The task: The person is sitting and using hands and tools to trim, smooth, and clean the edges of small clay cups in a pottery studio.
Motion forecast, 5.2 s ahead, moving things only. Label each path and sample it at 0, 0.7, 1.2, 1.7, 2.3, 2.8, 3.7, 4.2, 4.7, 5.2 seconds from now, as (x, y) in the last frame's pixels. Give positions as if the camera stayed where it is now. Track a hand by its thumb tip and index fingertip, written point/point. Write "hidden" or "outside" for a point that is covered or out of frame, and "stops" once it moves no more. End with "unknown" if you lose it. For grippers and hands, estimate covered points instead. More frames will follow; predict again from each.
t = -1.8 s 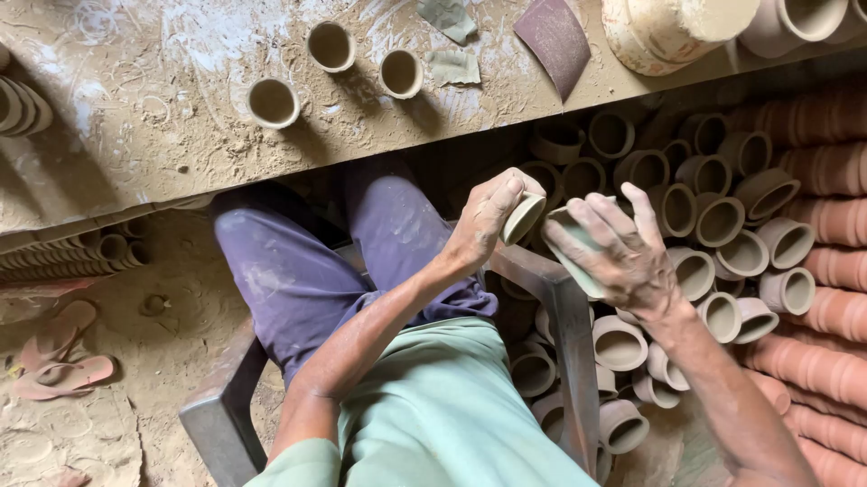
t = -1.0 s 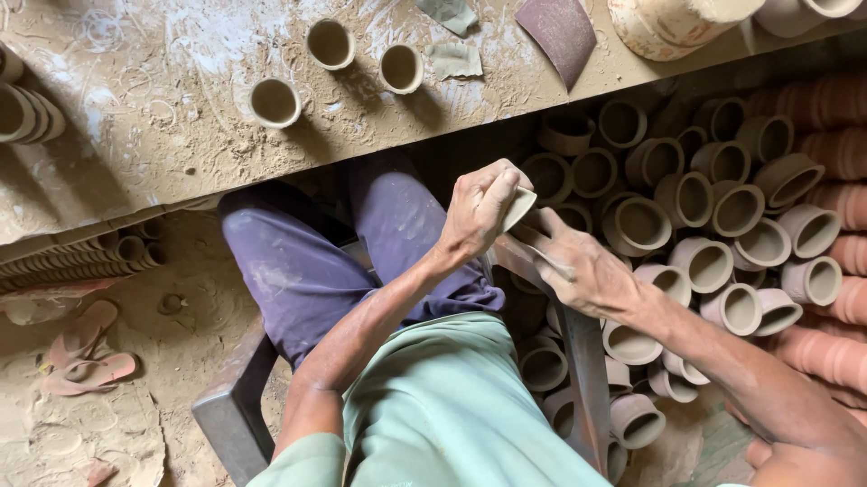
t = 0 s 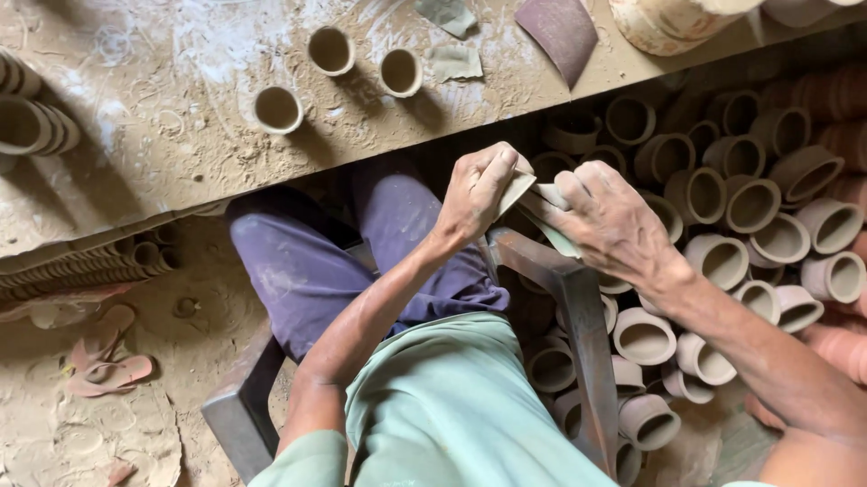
small clay cup: (513, 191) (522, 189) (477, 159) (524, 186) (443, 132) outside outside stops
folded gray sanding sheet: (554, 223) (535, 236) (590, 220) (606, 212) (599, 210) (575, 210) (573, 223) stops
small clay cup: (331, 51) (331, 51) (331, 51) (331, 51) (331, 51) (331, 51) (331, 51) (322, 61) (339, 78) (345, 82)
left hand: (511, 153)/(523, 179) (520, 152)/(523, 169) (470, 129)/(484, 147) (489, 166)/(525, 163) (474, 144)/(460, 119) outside/(3, 115) (112, 92)/(82, 75) (326, 87)/(324, 75) (306, 72)/(338, 64) (310, 75)/(343, 70)
right hand: (564, 216)/(545, 196) (545, 255)/(547, 246) (585, 235)/(578, 192) (597, 223)/(604, 183) (598, 249)/(596, 217) (567, 225)/(574, 197) (564, 234)/(561, 200) stops

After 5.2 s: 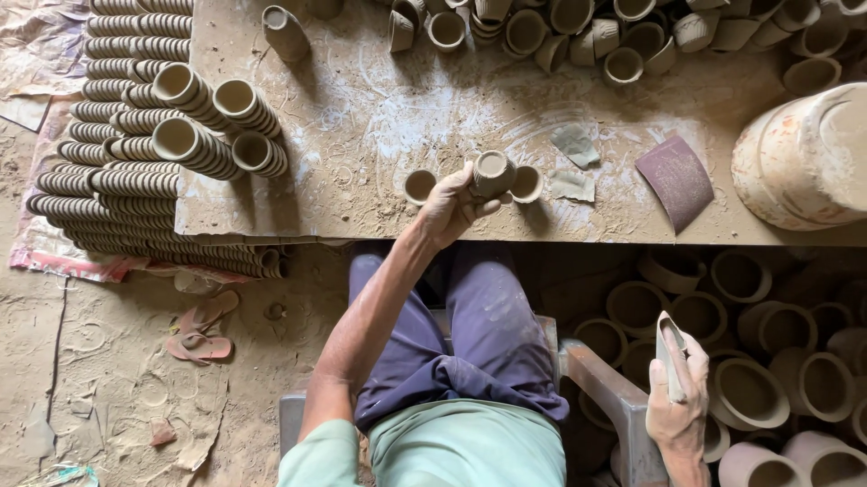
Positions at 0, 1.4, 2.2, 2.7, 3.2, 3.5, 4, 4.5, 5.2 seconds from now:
small clay cup: (493, 173) (485, 154) stops
small ribbed clay cup: (402, 31) (411, 51) (542, 249) (562, 279) (575, 292) (553, 300) (572, 293) (575, 306) (578, 314)
left hand: (468, 162)/(494, 164) (393, 47)/(403, 61) (516, 228)/(533, 219) (542, 247)/(582, 265) (568, 284)/(589, 269) (554, 270)/(578, 289) (551, 267)/(590, 271) (565, 274)/(606, 295) (574, 282)/(609, 317)

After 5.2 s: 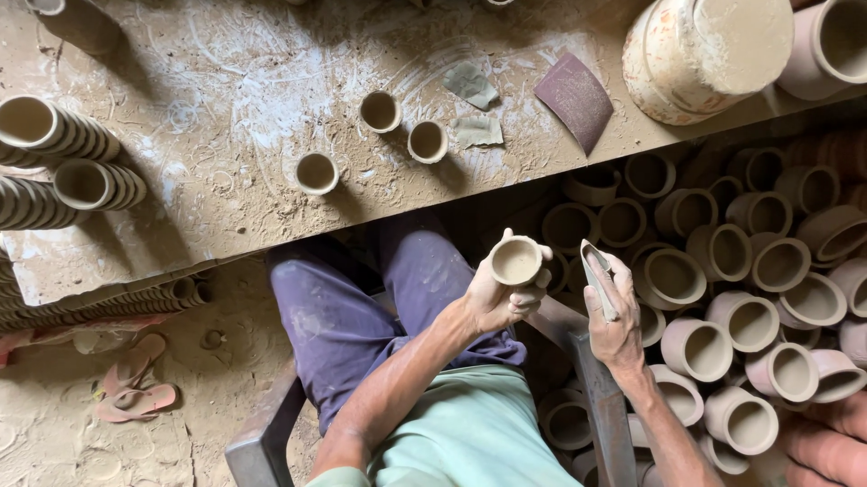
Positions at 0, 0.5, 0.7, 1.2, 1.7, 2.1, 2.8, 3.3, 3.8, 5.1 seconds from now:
folded gray sanding sheet: (599, 279) (595, 280) (595, 280) (597, 279) (596, 266) (577, 254) (574, 258) (547, 252) (563, 235) (578, 238)
small ribbed clay cup: (516, 261) (524, 256) (520, 257) (530, 262) (518, 257) (527, 251) (556, 269) (546, 285) (506, 228) (519, 285)
left hand: (505, 230)/(545, 256) (506, 234)/(544, 251) (506, 234)/(544, 249) (502, 236)/(537, 245) (494, 245)/(522, 229) (537, 274)/(528, 231) (564, 282)/(552, 234) (557, 282)/(547, 242) (492, 218)/(510, 217) (517, 256)/(544, 283)
right hand: (589, 288)/(589, 256) (584, 288)/(586, 256) (586, 289)/(586, 256) (587, 287)/(587, 252) (592, 274)/(591, 238) (586, 259)/(563, 242) (605, 260)/(554, 228) (592, 248)/(535, 241) (596, 241)/(569, 216) (601, 242)/(585, 221)

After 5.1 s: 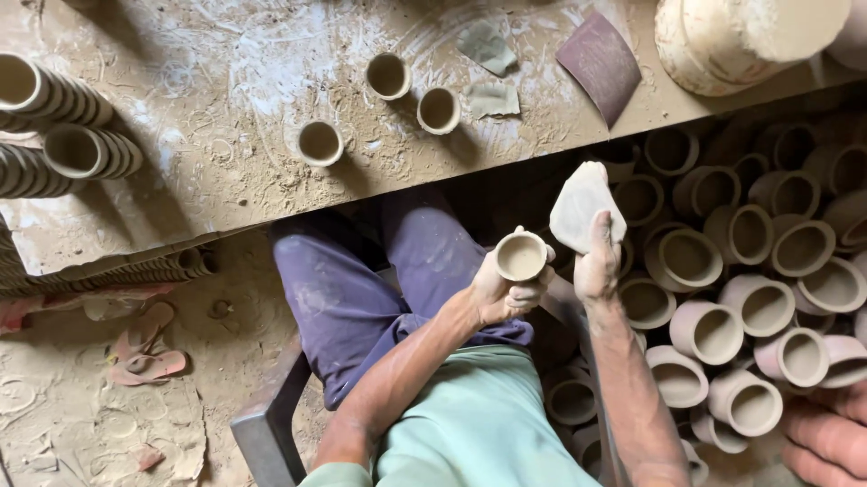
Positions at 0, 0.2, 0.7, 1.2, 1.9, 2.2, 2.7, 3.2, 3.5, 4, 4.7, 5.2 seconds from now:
folded gray sanding sheet: (585, 208) (583, 206) (583, 208) (577, 228) (566, 245) (577, 245) (587, 251) (585, 264) (566, 274) (589, 246) (573, 237) (572, 244)
small ribbed clay cup: (520, 257) (521, 254) (534, 245) (516, 241) (543, 242) (547, 248) (559, 253) (558, 260) (549, 254) hidden hidden (554, 233)
left hand: (519, 227)/(547, 256) (519, 225)/(547, 257) (505, 219)/(544, 237) (491, 216)/(531, 235) (551, 252)/(544, 215) (558, 262)/(545, 220) (571, 280)/(559, 227) (569, 270)/(553, 244) (549, 234)/(551, 227) (565, 231)/(561, 217) (556, 235)/(561, 217) (554, 222)/(561, 217)
right hand: (610, 214)/(594, 190) (610, 213)/(595, 190) (603, 213)/(589, 192) (606, 229)/(586, 202) (610, 259)/(557, 193) (607, 223)/(567, 206) (581, 201)/(556, 204) (587, 206)/(560, 218) (588, 218)/(562, 213) (587, 196)/(560, 194) (601, 174)/(569, 190) (569, 236)/(586, 186)

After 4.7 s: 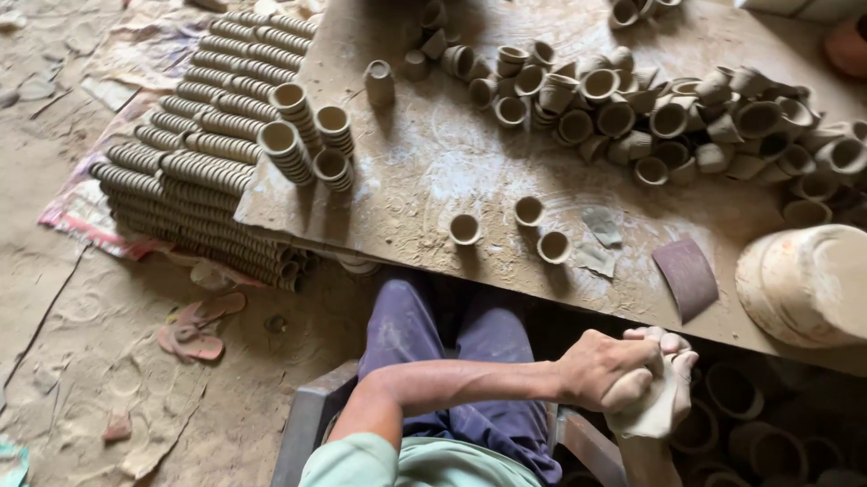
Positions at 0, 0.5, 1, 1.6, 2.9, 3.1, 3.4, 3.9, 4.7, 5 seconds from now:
folded gray sanding sheet: (654, 396) (668, 379) (647, 385) hidden (666, 396) (639, 424) (658, 406) (668, 387) (666, 390) (675, 391)
small ribbed clay cup: hidden (645, 377) (628, 382) (625, 369) hidden hidden (635, 385) (627, 370) (633, 368) (650, 389)
left hand: (642, 385)/(648, 376) (650, 366)/(653, 369) (641, 356)/(644, 374) (640, 339)/(651, 364) (647, 378)/(645, 373) (643, 393)/(651, 387) (641, 364)/(647, 369) (622, 335)/(636, 358) (647, 352)/(642, 343) (657, 390)/(653, 366)
right hand: (693, 354)/(663, 355) (670, 367)/(689, 343) (681, 357)/(665, 346) (679, 324)/(659, 324) (683, 359)/(669, 358) (663, 345)/(632, 346) (703, 349)/(676, 352) (744, 356)/(708, 347) (701, 356)/(678, 359) (692, 351)/(667, 354)

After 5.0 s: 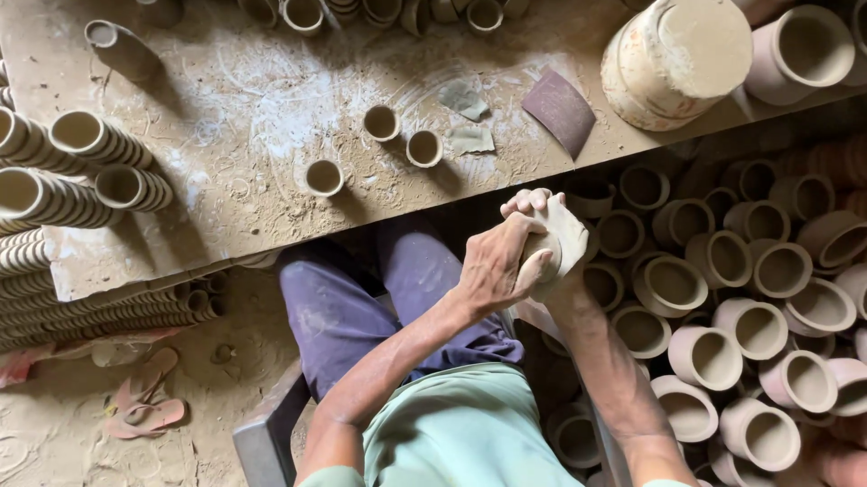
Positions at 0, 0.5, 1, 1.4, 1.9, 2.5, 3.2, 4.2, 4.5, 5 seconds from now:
folded gray sanding sheet: (564, 239) (569, 247) (554, 244) (556, 236) (547, 235) (542, 229) (560, 253) (569, 245) (574, 239) (553, 223)
small ribbed clay cup: (540, 253) (539, 246) (531, 243) (530, 238) (528, 241) (522, 238) (539, 239) (542, 244) (551, 244) (534, 242)
left hand: (546, 251)/(535, 229) (550, 250)/(537, 227) (535, 253)/(536, 229) (538, 256)/(533, 216) (538, 256)/(523, 210) (539, 263)/(520, 216) (518, 255)/(523, 231) (514, 262)/(555, 235) (550, 268)/(550, 211) (529, 259)/(536, 222)
right hand: (564, 192)/(543, 209) (583, 221)/(570, 191) (567, 215)/(564, 206) (589, 267)/(555, 192) (566, 236)/(542, 193) (554, 234)/(538, 193) (540, 251)/(554, 205) (636, 264)/(549, 205) (571, 260)/(568, 205) (579, 244)/(538, 219)

